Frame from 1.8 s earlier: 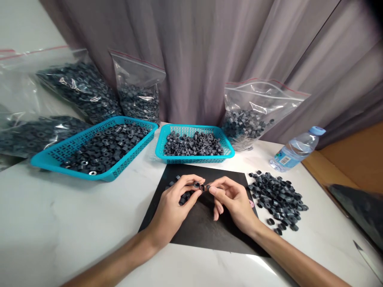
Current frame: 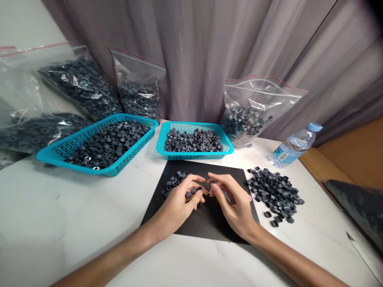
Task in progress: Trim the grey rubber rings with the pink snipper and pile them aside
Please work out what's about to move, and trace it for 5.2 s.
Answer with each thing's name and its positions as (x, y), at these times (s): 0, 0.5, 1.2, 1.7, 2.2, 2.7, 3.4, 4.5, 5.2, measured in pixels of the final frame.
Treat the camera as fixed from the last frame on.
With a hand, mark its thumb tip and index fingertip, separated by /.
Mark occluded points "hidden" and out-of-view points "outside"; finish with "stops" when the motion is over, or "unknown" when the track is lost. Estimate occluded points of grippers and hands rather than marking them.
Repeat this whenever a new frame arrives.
handful of grey rubber rings: (193, 193) (193, 192) (189, 194) (180, 185) (172, 177) (166, 170) (161, 172) (199, 203) (195, 192)
left hand: (204, 189)/(207, 183) (194, 183)/(204, 183) (199, 186)/(208, 184) (207, 189)/(211, 179) (201, 182)/(206, 179) (171, 159)/(174, 167) (177, 174)/(175, 176) (211, 189)/(207, 200) (212, 194)/(214, 195)
right hand: (216, 189)/(210, 176) (209, 188)/(205, 180) (212, 185)/(205, 181) (211, 190)/(206, 180) (205, 192)/(198, 178) (205, 185)/(199, 178) (187, 175)/(186, 177) (216, 192)/(210, 186) (217, 165)/(214, 166)

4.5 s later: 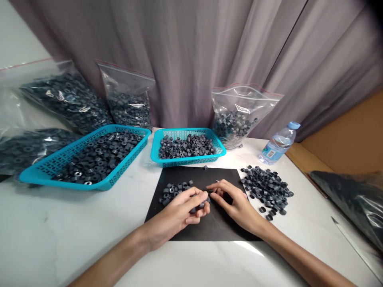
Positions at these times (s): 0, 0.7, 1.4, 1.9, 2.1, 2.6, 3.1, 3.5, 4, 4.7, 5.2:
handful of grey rubber rings: (198, 207) (193, 197) (198, 197) (196, 202) (198, 203) (198, 203) (199, 201) (197, 207) (195, 201) stops
left hand: (207, 192)/(205, 204) (210, 197)/(212, 198) (208, 199)/(213, 192) (197, 185)/(213, 189) (197, 186)/(214, 190) (202, 187)/(211, 191) (203, 187)/(211, 192) (197, 188)/(206, 193) (195, 185)/(206, 192) (198, 186)/(208, 196) (205, 190)/(211, 194)
right hand: (213, 195)/(207, 190) (213, 169)/(210, 170) (211, 179)/(209, 180) (211, 187)/(208, 192) (211, 190)/(208, 195) (213, 190)/(211, 203) (215, 186)/(205, 176) (200, 194)/(195, 189) (211, 180)/(205, 176) (213, 185)/(211, 184) (206, 198)/(201, 188)

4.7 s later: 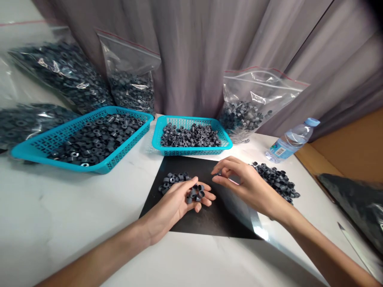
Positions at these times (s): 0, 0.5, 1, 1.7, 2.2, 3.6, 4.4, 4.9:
handful of grey rubber rings: (195, 194) (196, 196) (194, 190) (191, 182) (193, 183) (191, 187) (195, 188) (194, 192)
left hand: (200, 178)/(210, 189) (208, 182)/(213, 188) (208, 184)/(212, 189) (205, 177)/(207, 186) (205, 182)/(206, 188) (200, 179)/(207, 177) (200, 180)/(207, 180) (199, 178)/(208, 185)
right hand: (216, 178)/(213, 177) (208, 191)/(203, 181) (212, 178)/(208, 179) (210, 179)/(208, 182) (214, 173)/(216, 176) (210, 182)/(210, 183) (213, 176)/(213, 177) (207, 188)/(206, 190)

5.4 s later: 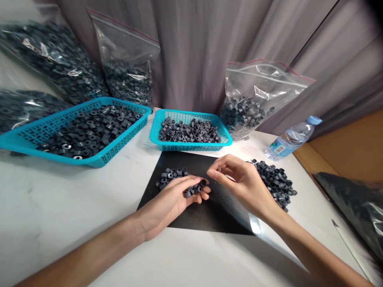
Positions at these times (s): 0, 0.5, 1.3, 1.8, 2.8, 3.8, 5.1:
handful of grey rubber rings: (195, 188) (192, 192) (191, 191) (191, 196) (188, 193) (192, 199) (192, 190)
left hand: (202, 178)/(210, 182) (199, 178)/(203, 183) (198, 177)/(206, 178) (197, 181)/(203, 181) (194, 180)/(198, 186) (199, 186)/(203, 187) (203, 177)/(195, 192)
right hand: (210, 173)/(212, 175) (199, 186)/(191, 184) (198, 191)/(197, 186) (199, 200)/(198, 204) (196, 202)/(198, 205) (201, 187)/(200, 191) (235, 192)/(233, 194)

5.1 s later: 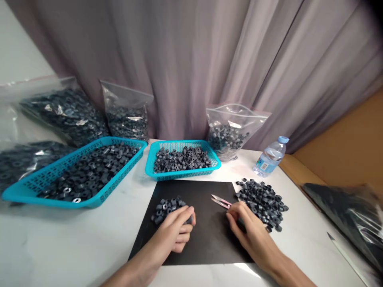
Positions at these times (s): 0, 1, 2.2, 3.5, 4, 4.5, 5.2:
pink snipper: (222, 202) (222, 202) (228, 195) (231, 200) (228, 215) stops
grey rubber ring: hidden hidden hidden (212, 204) (216, 211) stops
left hand: (198, 205)/(193, 221) (243, 113)/(241, 111) (217, 211)/(215, 201) (213, 208)/(212, 201) (216, 214)/(218, 207) stops
right hand: (231, 216)/(229, 218) (223, 211)/(220, 215) (229, 207)/(228, 207) (242, 202)/(235, 207) (235, 224)/(227, 210) (235, 222)/(226, 205) (235, 223)/(229, 204)

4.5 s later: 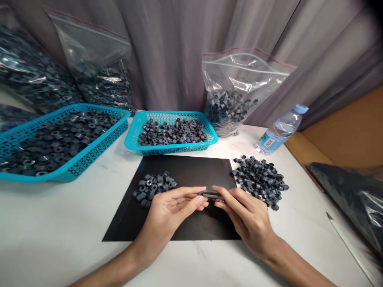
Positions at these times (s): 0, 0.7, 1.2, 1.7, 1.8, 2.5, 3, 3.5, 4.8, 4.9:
pink snipper: (214, 196) (214, 197) (217, 199) (216, 199) (216, 199) (218, 201) stops
grey rubber ring: (202, 195) (203, 196) (205, 198) (205, 197) (205, 198) (207, 200) (207, 202) stops
left hand: (203, 198)/(206, 190) (202, 199)/(206, 189) (204, 200)/(209, 193) (205, 200)/(210, 193) (206, 200)/(211, 194) (206, 203)/(211, 198) (207, 204)/(213, 202) stops

